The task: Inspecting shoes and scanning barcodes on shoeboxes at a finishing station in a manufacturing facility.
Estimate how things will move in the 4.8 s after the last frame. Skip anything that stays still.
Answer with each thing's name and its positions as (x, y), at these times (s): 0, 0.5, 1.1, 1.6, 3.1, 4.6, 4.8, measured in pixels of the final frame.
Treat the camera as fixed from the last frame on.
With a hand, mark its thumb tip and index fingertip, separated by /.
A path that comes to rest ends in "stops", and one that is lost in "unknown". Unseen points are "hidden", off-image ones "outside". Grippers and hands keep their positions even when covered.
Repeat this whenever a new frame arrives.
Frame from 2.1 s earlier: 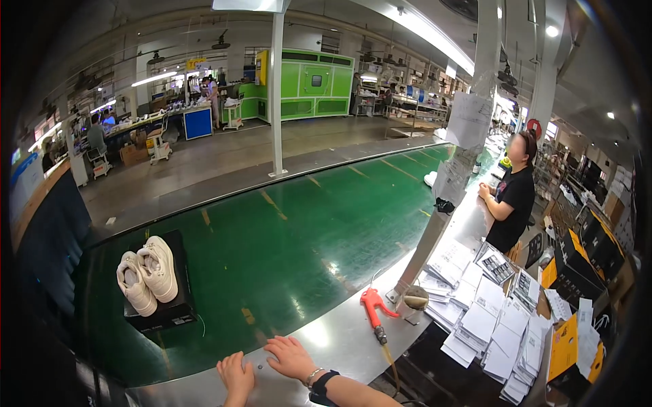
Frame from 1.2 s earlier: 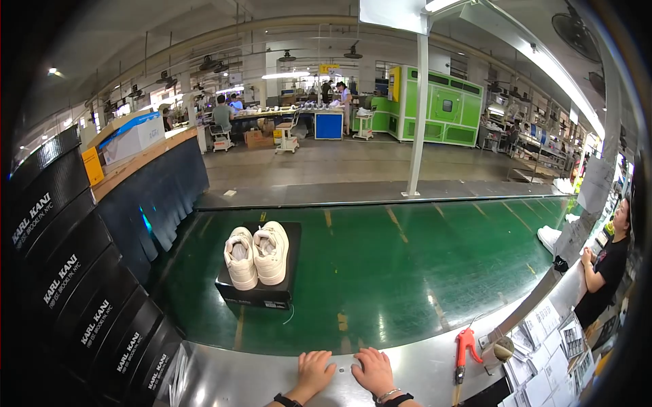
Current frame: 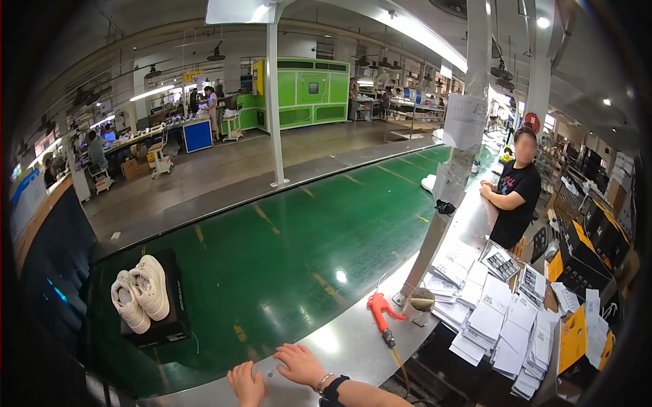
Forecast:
red air blow gun: (379, 312) (379, 312) (379, 312) (379, 312) (359, 299) (347, 304) (348, 308)
left hand: (259, 373)/(250, 364) (256, 376)/(247, 367) (248, 372)/(240, 361) (254, 375)/(246, 364) (273, 369)/(265, 359) (270, 371)/(261, 362) (267, 373)/(259, 364)
right hand: (279, 366)/(277, 355) (277, 370)/(274, 358) (274, 365)/(269, 356) (292, 358)/(286, 348) (390, 324)/(391, 317) (377, 331)/(383, 322) (375, 334)/(379, 326)

